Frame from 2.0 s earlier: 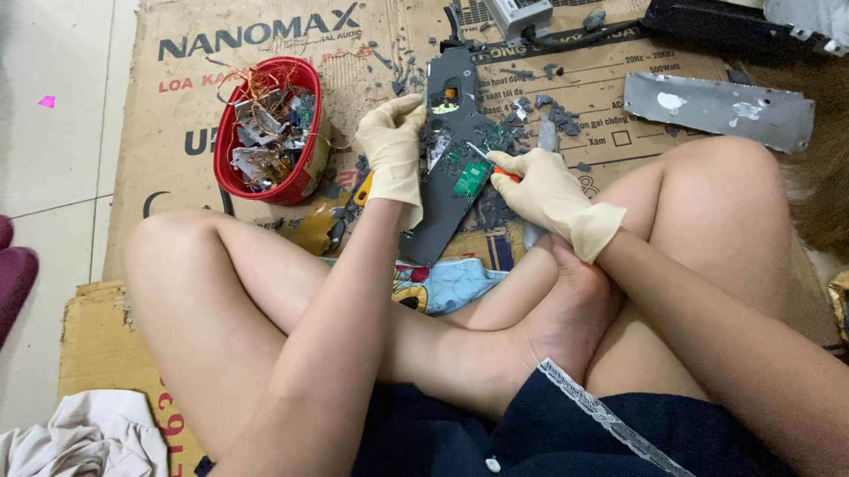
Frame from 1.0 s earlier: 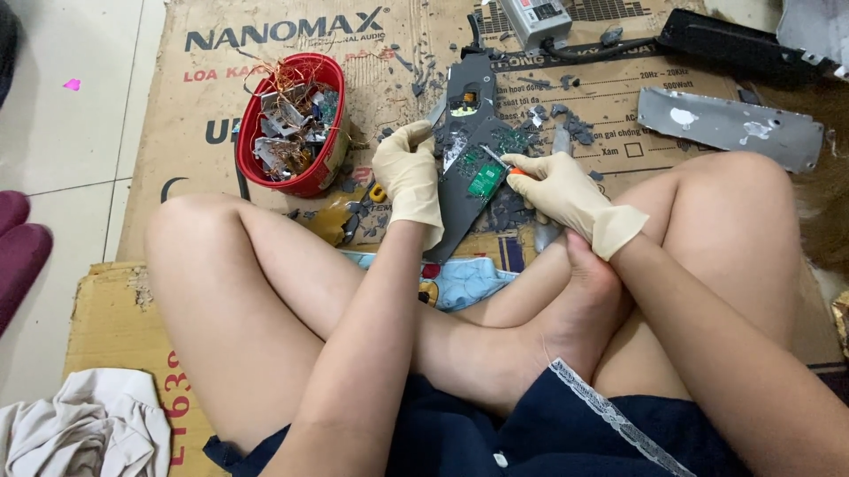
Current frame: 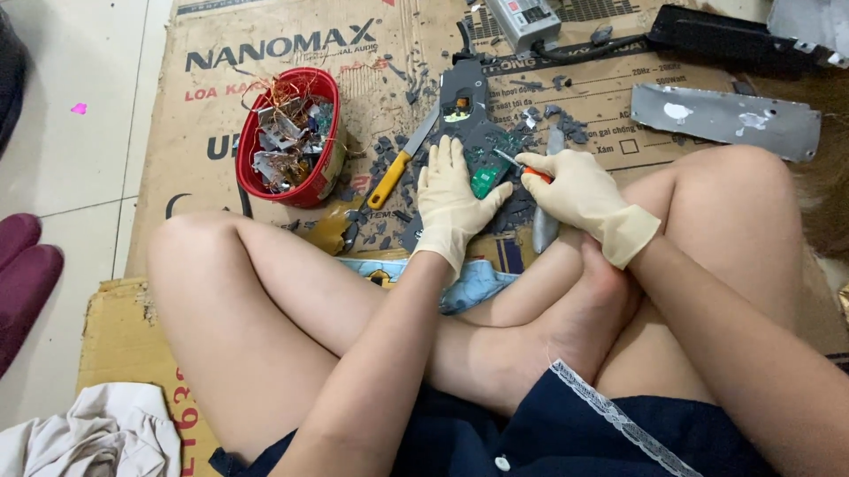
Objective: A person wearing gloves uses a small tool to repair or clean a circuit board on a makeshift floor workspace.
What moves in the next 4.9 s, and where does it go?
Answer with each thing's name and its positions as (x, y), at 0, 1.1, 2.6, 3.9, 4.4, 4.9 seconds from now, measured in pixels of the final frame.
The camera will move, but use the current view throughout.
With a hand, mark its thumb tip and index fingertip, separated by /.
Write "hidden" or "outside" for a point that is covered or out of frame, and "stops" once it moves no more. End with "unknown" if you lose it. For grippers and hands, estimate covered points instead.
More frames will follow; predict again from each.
orange-handled screwdriver: (527, 170) (516, 164) (499, 125) (495, 129) (504, 101) (510, 172)
right hand: (525, 177)/(520, 155) (518, 177)/(508, 156) (489, 150)/(502, 139) (493, 147)/(503, 130) (496, 116)/(513, 111) (510, 180)/(509, 169)

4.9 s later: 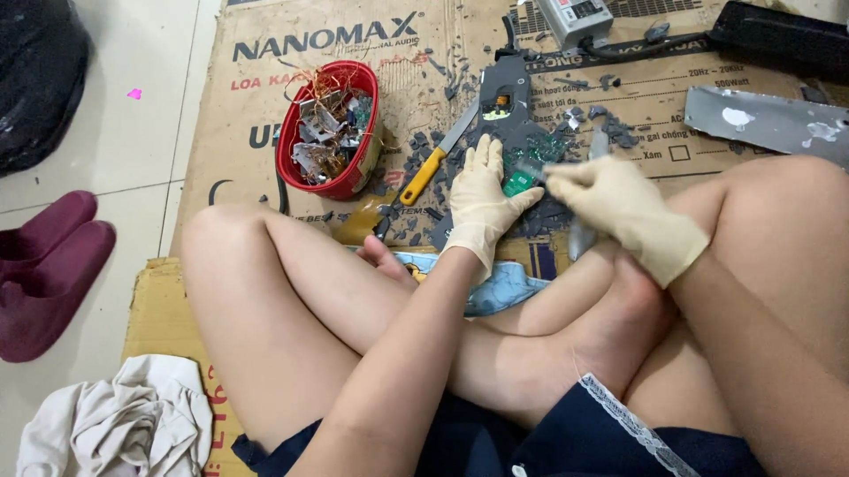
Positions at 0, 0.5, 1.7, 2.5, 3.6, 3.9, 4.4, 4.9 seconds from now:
left hand: (541, 195)/(495, 142) (540, 197)/(496, 143) (536, 200)/(494, 145) (538, 203)/(495, 145) (537, 193)/(492, 144) (528, 143)/(499, 145) (524, 138)/(501, 142) (517, 141)/(510, 139)
right hand: (549, 184)/(548, 173) (556, 177)/(557, 168) (552, 189)/(549, 160) (543, 180)/(548, 168) (538, 178)/(543, 153) stops

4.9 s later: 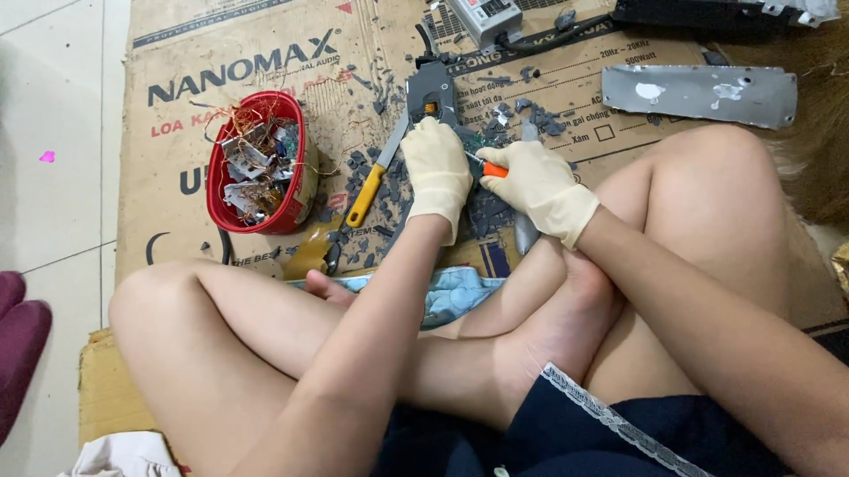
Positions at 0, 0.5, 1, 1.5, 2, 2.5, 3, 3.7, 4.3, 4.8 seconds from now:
gray-coated green circuit board: (444, 151) (436, 170) stops
left hand: (451, 144)/(444, 143) (418, 133)/(421, 138) (367, 159)/(365, 162) (358, 166)/(367, 164) (356, 163)/(367, 161) (385, 159)/(377, 159) (384, 163)/(376, 155) (479, 191)/(402, 155) (478, 192)/(422, 146) (477, 193)/(425, 143)

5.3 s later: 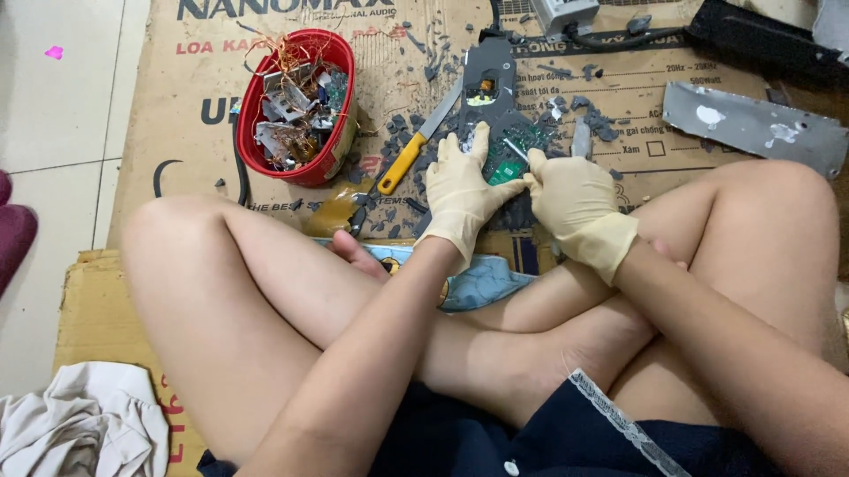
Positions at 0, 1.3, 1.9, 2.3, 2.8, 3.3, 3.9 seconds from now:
orange-handled screwdriver: (533, 166) (559, 138) (552, 132) (552, 131) (546, 139) stops
left hand: (523, 183)/(482, 122) (520, 151)/(486, 128) (501, 126)/(494, 129) (465, 124)/(469, 127) (500, 161)/(474, 137) (529, 195)/(474, 131) (527, 194)/(475, 132)
right hand: (525, 172)/(529, 163) (553, 141)/(556, 123) (554, 135)/(555, 120) (554, 137)/(552, 119) (548, 143)/(546, 126) (551, 148)/(548, 131) (546, 148)/(543, 132)

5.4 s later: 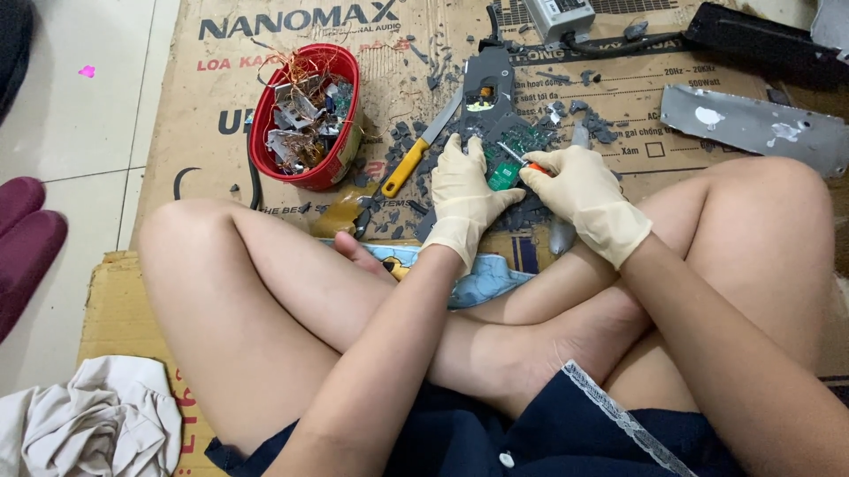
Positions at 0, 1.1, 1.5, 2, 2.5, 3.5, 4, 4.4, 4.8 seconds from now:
orange-handled screwdriver: (531, 166) (530, 166) (530, 165) (525, 172) (521, 167) (521, 167) (511, 169) (513, 155) (538, 156)
left hand: (521, 199)/(473, 138) (518, 197)/(472, 138) (520, 198)/(472, 138) (519, 195)/(473, 135) (514, 194)/(474, 139) (513, 188)/(472, 140) (508, 188)/(472, 141) (504, 177)/(473, 141) (517, 194)/(474, 140)
right hand: (527, 170)/(528, 153) (525, 166)/(528, 149) (529, 169)/(532, 152) (518, 164)/(514, 158) (510, 170)/(511, 158) (512, 166)/(511, 151) (511, 165)/(506, 160) (504, 159)/(509, 157) (526, 158)/(530, 145)

